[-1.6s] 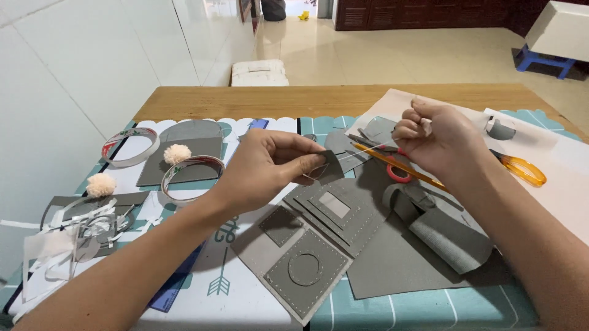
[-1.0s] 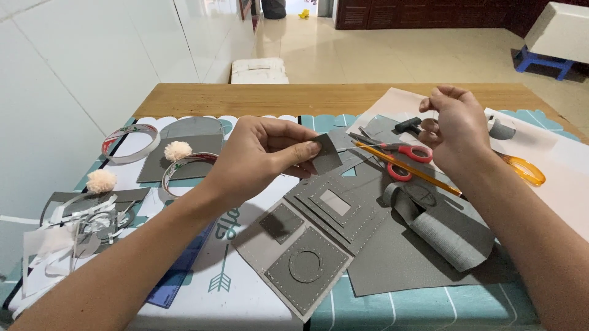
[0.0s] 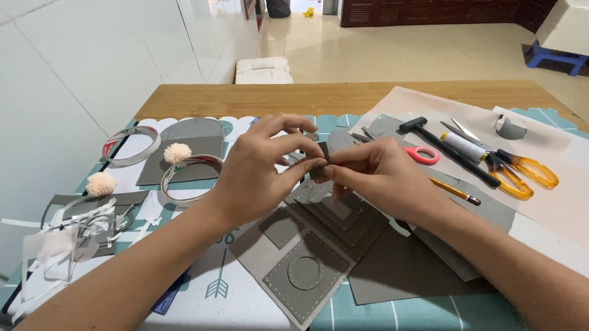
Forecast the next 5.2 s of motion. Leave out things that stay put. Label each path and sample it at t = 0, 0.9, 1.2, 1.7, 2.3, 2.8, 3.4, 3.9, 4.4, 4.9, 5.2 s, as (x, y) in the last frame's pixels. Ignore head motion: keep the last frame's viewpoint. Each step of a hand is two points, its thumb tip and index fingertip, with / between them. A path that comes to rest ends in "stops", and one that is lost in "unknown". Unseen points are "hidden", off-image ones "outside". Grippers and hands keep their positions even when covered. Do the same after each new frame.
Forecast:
small gray leather square: (318, 162) (317, 159) (316, 170) (313, 172) (313, 178) (314, 169) (316, 169) (315, 168) (319, 169) stops
left hand: (319, 160)/(317, 160) (278, 118)/(275, 99) (316, 166)/(322, 159) (308, 172)/(319, 156) (313, 179)/(321, 165) (315, 165)/(321, 164) (315, 159)/(322, 163) (313, 156)/(321, 156) (315, 160)/(318, 156) stops
right hand: (323, 171)/(314, 180) (323, 169)/(315, 178) (326, 180)/(315, 172) (325, 181)/(312, 177) (324, 184)/(310, 184) (322, 181)/(312, 177) (326, 190)/(316, 177) (342, 136)/(335, 126) (325, 165)/(316, 164) (328, 171)/(312, 168) (335, 174)/(319, 168)

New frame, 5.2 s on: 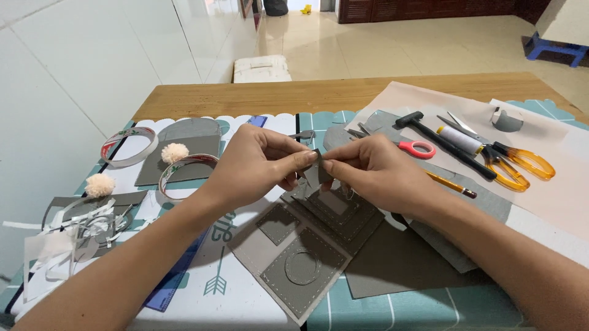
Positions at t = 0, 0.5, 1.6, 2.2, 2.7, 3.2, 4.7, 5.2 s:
small gray leather square: (317, 168) (316, 169) (317, 169) (318, 171) (317, 170) (316, 163) (318, 163) (313, 155)
left hand: (310, 158)/(316, 154) (311, 159)/(317, 157) (312, 160)/(317, 159) (314, 160)/(318, 160) (313, 160)/(317, 159) (310, 152)/(314, 149) (310, 157)/(315, 154) (291, 135)/(287, 135)
right hand: (332, 170)/(317, 164) (325, 168)/(312, 164) (330, 169)/(312, 165) (329, 169)/(313, 167) (329, 170)/(313, 165) (329, 162)/(315, 158) (329, 156)/(315, 148) (330, 152)/(318, 147)

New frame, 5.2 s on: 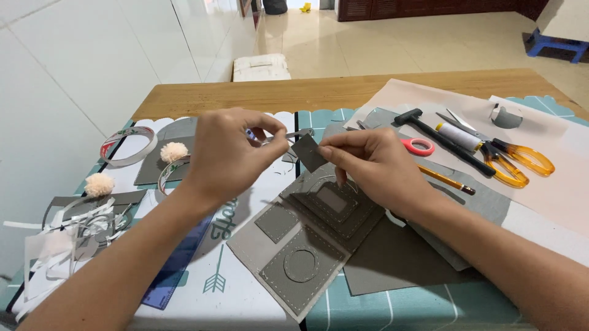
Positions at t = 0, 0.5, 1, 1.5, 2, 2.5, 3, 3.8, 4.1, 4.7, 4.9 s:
small gray leather square: (310, 153) (311, 148) (292, 123) (254, 105) (281, 119) (306, 144) (306, 147) stops
sewing needle with white thread: (287, 135) (323, 123) (357, 112) (345, 123) (333, 136) (320, 149) stops
left hand: (288, 133)/(284, 133) (284, 111)/(292, 143) (293, 123)/(297, 118) (251, 102)/(258, 105) (282, 120)/(295, 120) (306, 147)/(313, 136) (304, 149)/(308, 140) stops
right hand: (327, 150)/(315, 144) (330, 148)/(320, 142) (371, 96)/(361, 94) (415, 75)/(414, 72) (396, 72)/(392, 78) (329, 146)/(323, 158) stops

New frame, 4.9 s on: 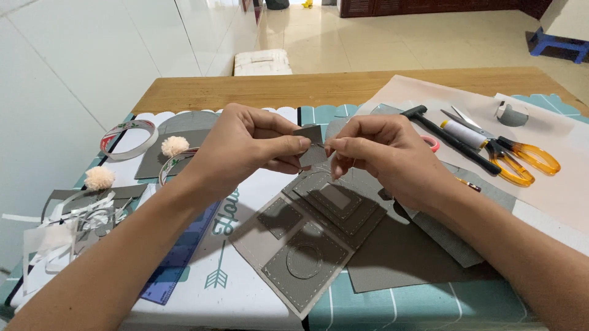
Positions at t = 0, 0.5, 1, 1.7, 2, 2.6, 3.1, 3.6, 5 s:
small gray leather square: (309, 145) (310, 145) (314, 147) (319, 145) (318, 142) (326, 136) (312, 119) (314, 126) (315, 128)
sewing needle with white thread: (321, 146) (322, 144) (326, 145) (328, 142) (329, 142) (324, 135) (320, 128) (327, 133) (329, 134)
left hand: (308, 147)/(311, 139) (313, 145)/(310, 144) (315, 148)/(315, 141) (320, 143)/(320, 141) (315, 140)/(317, 133) (319, 146)/(326, 124) (306, 116)/(314, 120) (311, 130)/(312, 131) (313, 132)/(312, 137)
right hand: (334, 145)/(328, 155) (330, 141)/(330, 159) (331, 142)/(337, 165) (332, 137)/(334, 158) (333, 138)/(333, 156) (350, 125)/(345, 140) (347, 128)/(343, 149) (342, 131)/(334, 138) (342, 133)/(338, 146)

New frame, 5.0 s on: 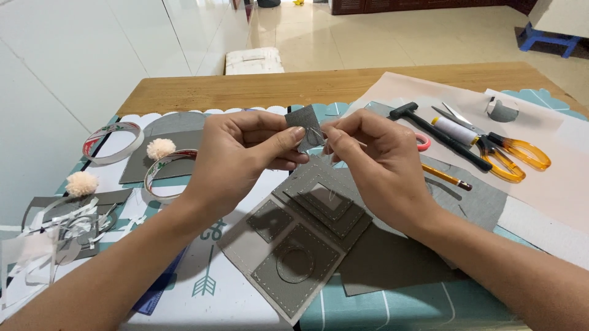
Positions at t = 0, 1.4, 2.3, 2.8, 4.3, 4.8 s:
small gray leather square: (304, 128) (313, 138) (305, 123) (301, 126) stops
left hand: (302, 133)/(301, 137) (294, 143)/(303, 139) (304, 136)/(305, 121) (302, 135)/(305, 128) (303, 139)/(304, 127) (305, 139)/(305, 128)
right hand: (332, 132)/(328, 147) (328, 145)/(313, 133) (314, 146)/(303, 142) (316, 144)/(306, 156) stops

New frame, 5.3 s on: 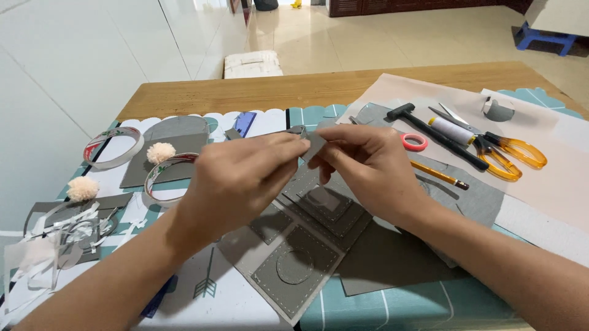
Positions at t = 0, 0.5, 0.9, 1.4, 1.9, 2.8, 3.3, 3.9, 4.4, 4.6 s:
small gray leather square: (312, 145) (305, 139) (316, 143) (306, 153) (302, 156) (264, 116) (270, 121) (298, 144) stops
sewing needle with white thread: hidden hidden hidden hidden hidden (289, 148) (295, 147) (305, 137) stops
left hand: (296, 156)/(304, 146) (289, 146)/(297, 137) (288, 150)/(306, 143) (306, 151)/(309, 134) (300, 149)/(300, 150) (258, 114)/(257, 113) (262, 117)/(263, 116) (292, 139)/(298, 134) stops
right hand: (320, 146)/(306, 148) (311, 147)/(298, 146) (318, 144)/(309, 150) (317, 152)/(304, 150) (314, 149)/(301, 144) (307, 161)/(297, 170) (319, 148)/(300, 127) (317, 143)/(307, 155) stops

